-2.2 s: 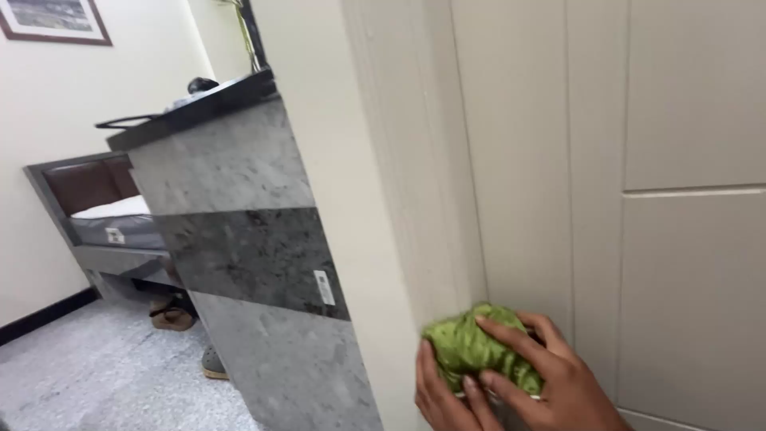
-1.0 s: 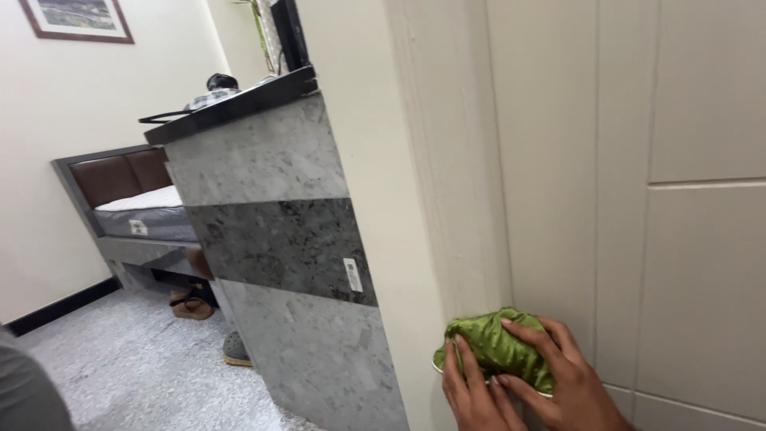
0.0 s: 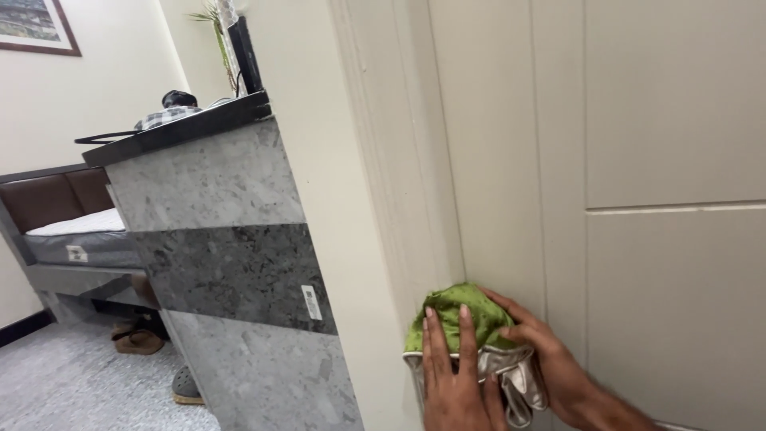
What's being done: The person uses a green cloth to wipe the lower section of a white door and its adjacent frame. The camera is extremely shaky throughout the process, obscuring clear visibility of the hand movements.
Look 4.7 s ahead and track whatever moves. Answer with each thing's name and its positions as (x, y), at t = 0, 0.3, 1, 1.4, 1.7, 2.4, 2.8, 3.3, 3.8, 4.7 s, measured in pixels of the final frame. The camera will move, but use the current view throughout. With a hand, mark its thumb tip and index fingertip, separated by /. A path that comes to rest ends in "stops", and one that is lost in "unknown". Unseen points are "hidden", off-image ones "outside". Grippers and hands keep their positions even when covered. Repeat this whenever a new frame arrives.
green cloth with white trim: (472, 340) (469, 339) (468, 321) (475, 363) (468, 336) (463, 379) (453, 350) (454, 387) (462, 398) (478, 374)
left hand: (489, 372)/(462, 313) (484, 369)/(453, 309) (492, 370)/(451, 303) (505, 404)/(457, 353) (489, 378)/(429, 333) unknown
right hand: (501, 329)/(476, 295) (491, 324)/(480, 286) (482, 330)/(480, 281) (500, 366)/(485, 335) (467, 351)/(479, 285) (458, 408)/(468, 340) (450, 372)/(463, 308) (456, 420)/(456, 349) (459, 418)/(466, 355) (498, 364)/(480, 324)

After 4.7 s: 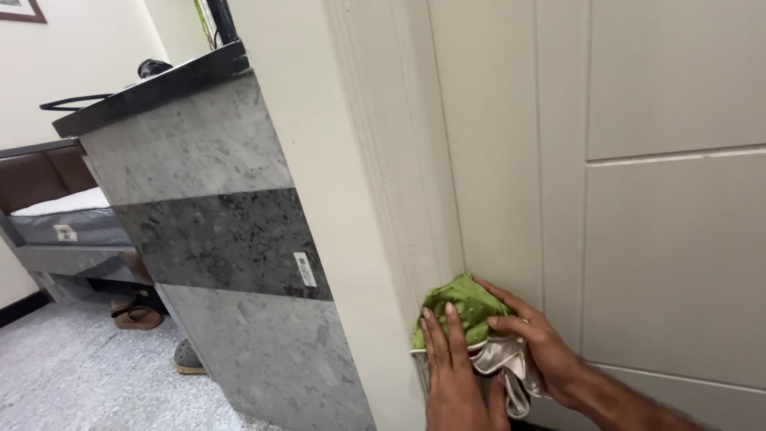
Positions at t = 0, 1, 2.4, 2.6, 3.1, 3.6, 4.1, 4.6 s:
green cloth with white trim: (472, 330) (472, 332) (473, 348) (477, 360) (485, 385) (481, 366) (486, 391) (486, 393)
left hand: (500, 376)/(443, 310) (483, 360)/(433, 314) (500, 393)/(445, 344) (503, 406)/(449, 359) (517, 425)/(455, 377) (519, 420)/(455, 371) outside/(462, 395) outside/(460, 396)
right hand: (491, 320)/(473, 282) (484, 313)/(474, 284) (488, 327)/(482, 306) (490, 341)/(481, 321) (493, 361)/(484, 348) (493, 349)/(487, 328) (501, 373)/(489, 352) (498, 374)/(512, 359)

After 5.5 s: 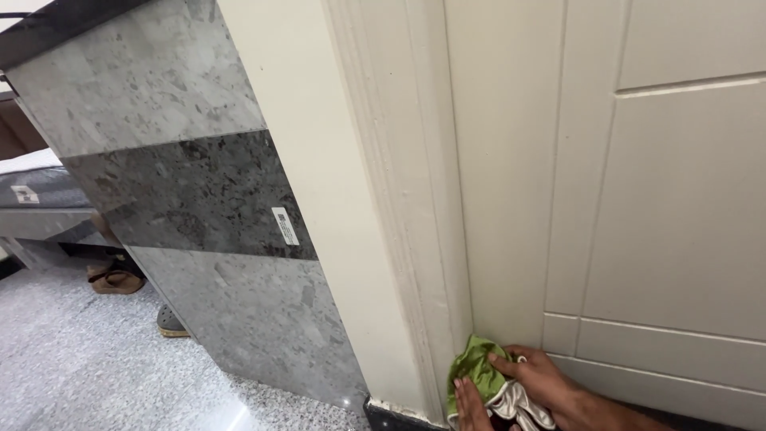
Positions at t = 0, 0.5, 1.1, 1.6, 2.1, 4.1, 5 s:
green cloth with white trim: (487, 378) (485, 381) (472, 356) (459, 374) (456, 386) (489, 299) (543, 208)
left hand: (511, 406)/(465, 378) (508, 400)/(460, 380) (471, 391)/(433, 359) (457, 403)/(429, 380) (448, 405)/(437, 389) unknown
right hand: (491, 351)/(489, 356) (491, 360)/(486, 361) (474, 355)/(479, 332) (455, 380)/(481, 360) (454, 395)/(479, 392) (504, 337)/(475, 289) (543, 252)/(558, 176)

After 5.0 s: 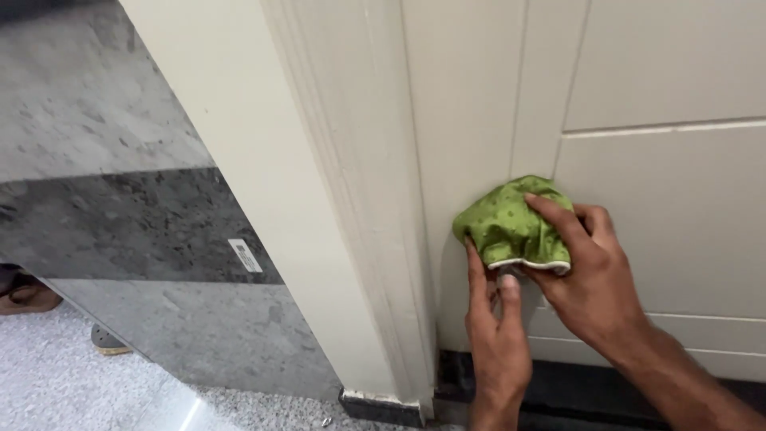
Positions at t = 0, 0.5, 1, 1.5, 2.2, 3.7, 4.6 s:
green cloth with white trim: (515, 226) (526, 262) (546, 232) (553, 200) (552, 222) (668, 167) (572, 225)
left hand: (508, 276)/(474, 243) (547, 313)/(479, 275) (553, 281)/(481, 239) (551, 272)/(500, 213) (554, 271)/(496, 226) (660, 243)/(602, 162) (573, 273)/(533, 219)
right hand: (516, 269)/(529, 201) (546, 300)/(538, 229) (554, 274)/(561, 202) (559, 238)/(586, 147) (563, 253)/(559, 177) (683, 201)/(701, 119) (583, 256)/(593, 191)

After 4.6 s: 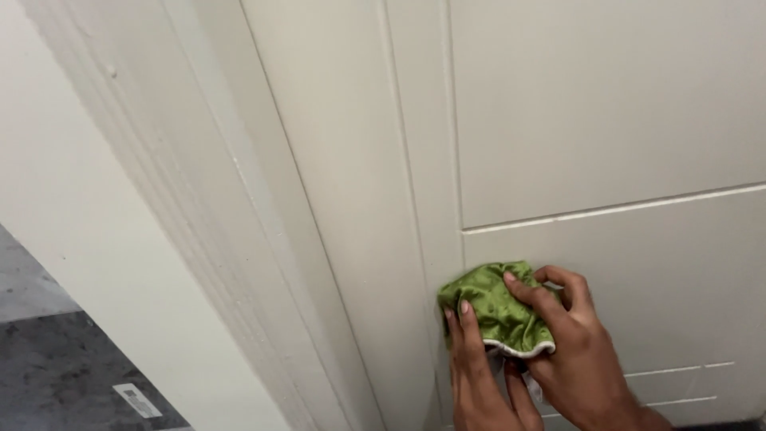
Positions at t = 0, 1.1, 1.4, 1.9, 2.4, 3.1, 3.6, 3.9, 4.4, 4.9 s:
green cloth with white trim: (498, 311) (491, 326) (497, 324) (492, 334) (492, 334) (499, 320) (493, 338) (475, 348) (463, 351) (469, 355)
left hand: (509, 362)/(460, 310) (504, 387)/(471, 344) (534, 389)/(486, 359) (500, 346)/(472, 349) (486, 361)/(465, 338) (465, 370)/(467, 349) (514, 354)/(487, 322) (479, 364)/(460, 334) (469, 351)/(425, 329) (461, 358)/(435, 331)
right hand: (515, 341)/(509, 276) (508, 342)/(495, 293) (511, 350)/(506, 294) (511, 348)/(496, 314) (505, 353)/(533, 308) (526, 306)/(537, 271) (534, 327)/(520, 312) (509, 338)/(517, 318) (500, 360)/(493, 332) (474, 383)/(502, 323)

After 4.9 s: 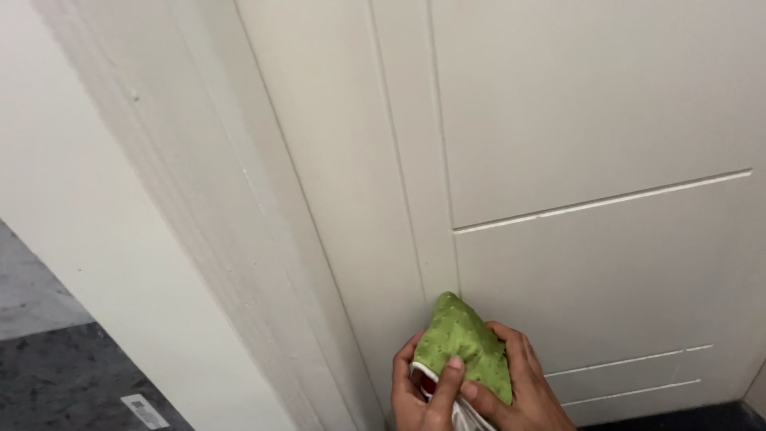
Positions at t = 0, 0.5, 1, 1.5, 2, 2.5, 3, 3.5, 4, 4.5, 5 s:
green cloth with white trim: (462, 352) (468, 330) (476, 361) (460, 340) (456, 353) (448, 350) (451, 380) (452, 408) (456, 416) (466, 374) (473, 397)
left hand: (454, 354)/(429, 331) (453, 346)/(407, 315) (458, 375)/(439, 348) (442, 362)/(411, 325) (447, 378)/(419, 356) (431, 380)/(405, 347) (438, 399)/(412, 374) (450, 420)/(413, 411) (451, 420)/(426, 411) (463, 389)/(431, 355) (472, 415)/(441, 381)
right hand: (468, 378)/(493, 320) (472, 352)/(495, 291) (479, 376)/(498, 324) (477, 350)/(482, 297) (463, 374)/(451, 322) (453, 379)/(441, 318) (457, 402)/(440, 347) (471, 429)/(445, 379) (472, 428)/(456, 366) (487, 397)/(482, 346) (494, 420)/(489, 371)

